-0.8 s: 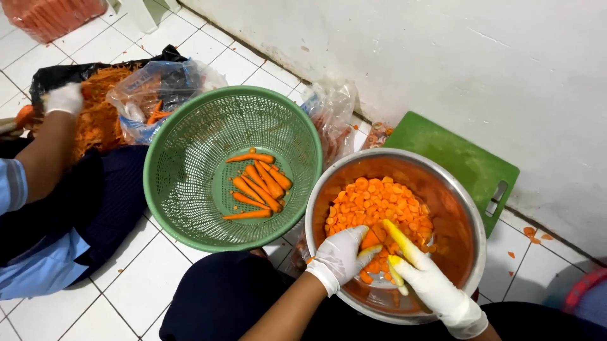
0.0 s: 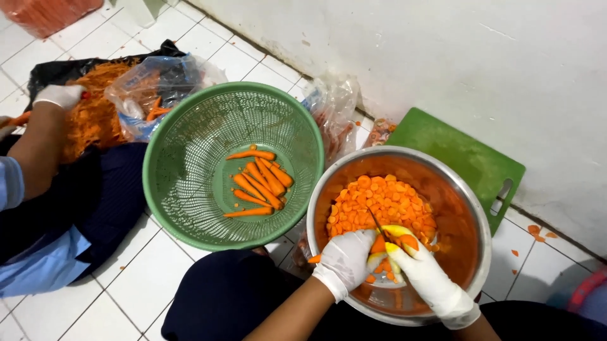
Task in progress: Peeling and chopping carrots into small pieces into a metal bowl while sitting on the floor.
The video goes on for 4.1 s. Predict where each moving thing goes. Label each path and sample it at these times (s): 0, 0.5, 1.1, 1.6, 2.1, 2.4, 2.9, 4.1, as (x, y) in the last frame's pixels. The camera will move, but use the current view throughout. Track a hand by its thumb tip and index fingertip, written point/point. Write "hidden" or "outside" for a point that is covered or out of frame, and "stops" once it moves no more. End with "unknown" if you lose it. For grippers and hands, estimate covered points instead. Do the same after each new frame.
kitchen knife with dark blade: (381, 230) (387, 244) (383, 233) (394, 231) (384, 242) (382, 241) (394, 237) (392, 229)
thick peeled carrot: (377, 245) (372, 240) (379, 249) (374, 241) (370, 238) (374, 245) (375, 239) (360, 221)
left hand: (382, 257)/(370, 242) (377, 250)/(367, 240) (382, 259)/(371, 245) (378, 254)/(373, 239) (373, 247)/(366, 239) (378, 257)/(373, 244) (374, 251)/(372, 245) (373, 230)/(364, 221)
right hand: (392, 250)/(384, 232) (398, 260)/(386, 227) (396, 255)/(385, 234) (401, 249)/(389, 223) (395, 260)/(386, 227) (395, 258)/(382, 233) (400, 253)/(387, 226) (395, 250)/(404, 214)

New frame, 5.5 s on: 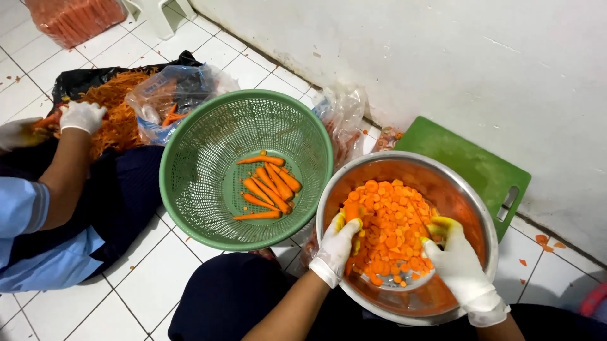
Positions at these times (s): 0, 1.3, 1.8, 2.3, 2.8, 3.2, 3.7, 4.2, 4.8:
kitchen knife with dark blade: (430, 234) (396, 273) (396, 278) (399, 259) (397, 261) (396, 244) (453, 229) (411, 245) (403, 239)
thick peeled carrot: (353, 212) (378, 264) (378, 271) (388, 263) (397, 272) (397, 254) (385, 241) stops
left hand: (355, 223)/(355, 212) (399, 292)/(369, 259) (399, 291)/(370, 263) (403, 293)/(384, 246) (415, 294)/(380, 269) (410, 280)/(387, 250) (379, 253)/(376, 240) (379, 258)/(374, 236) (380, 259)/(372, 241)
right hand: (426, 242)/(435, 222) (404, 295)/(402, 273) (392, 298)/(392, 276) (399, 286)/(398, 269) (390, 284)/(392, 259) (398, 276)/(396, 258) (439, 253)/(451, 217) (418, 249)/(401, 230) (410, 247)/(401, 235)

